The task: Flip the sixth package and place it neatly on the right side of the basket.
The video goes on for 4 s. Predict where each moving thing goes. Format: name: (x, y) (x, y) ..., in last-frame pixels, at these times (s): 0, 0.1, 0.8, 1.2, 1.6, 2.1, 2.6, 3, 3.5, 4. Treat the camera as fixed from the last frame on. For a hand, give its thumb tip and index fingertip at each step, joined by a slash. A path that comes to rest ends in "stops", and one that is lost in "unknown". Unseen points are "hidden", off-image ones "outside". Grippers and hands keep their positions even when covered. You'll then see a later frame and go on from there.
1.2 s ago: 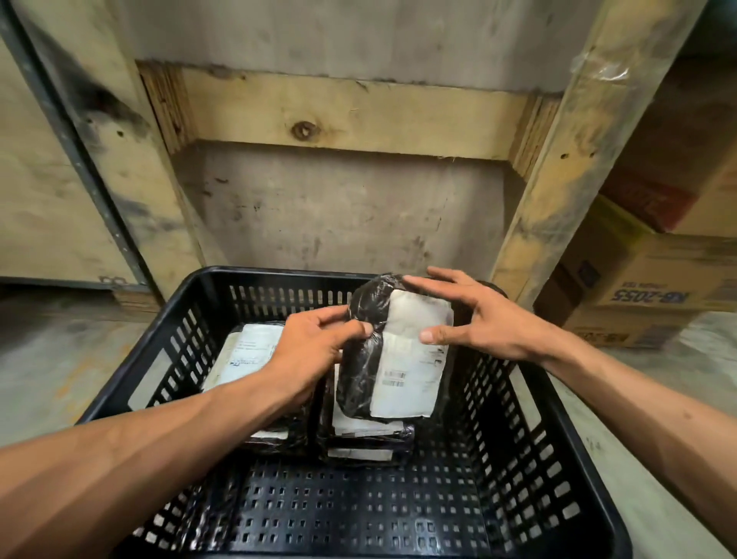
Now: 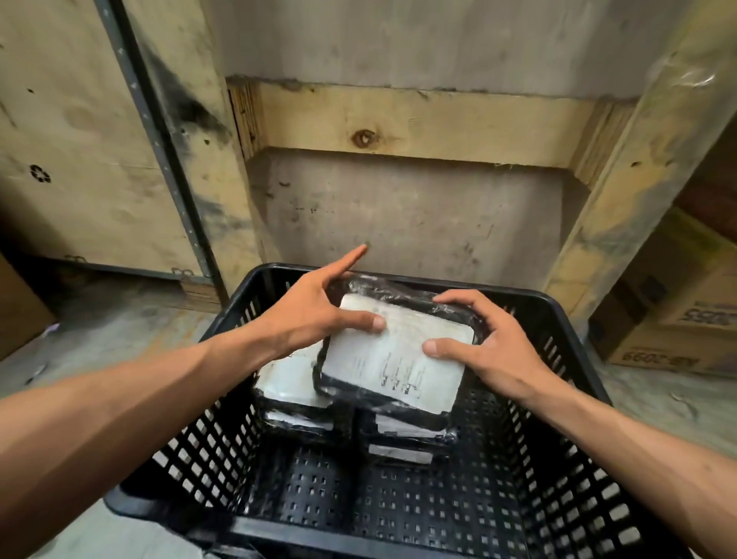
black plastic-wrapped package with white label: (397, 349) (408, 332) (409, 346) (430, 338) (441, 371) (420, 379) (411, 373) stops
left hand: (387, 326)/(372, 241) (385, 334)/(371, 252) (379, 313)/(374, 267) (411, 345)/(384, 290) (426, 374)/(398, 320) (408, 380)/(384, 345) (403, 388)/(392, 349) (385, 394)/(381, 345) (365, 406)/(355, 336) (355, 400)/(350, 332)
right hand: (426, 348)/(435, 303) (438, 333)/(454, 293) (429, 360)/(442, 284) (450, 342)/(461, 288) (447, 406)/(466, 322) (431, 410)/(445, 340) (423, 440)/(428, 352) (402, 439)/(415, 355) (378, 421)/(381, 342) (378, 422)/(380, 341)

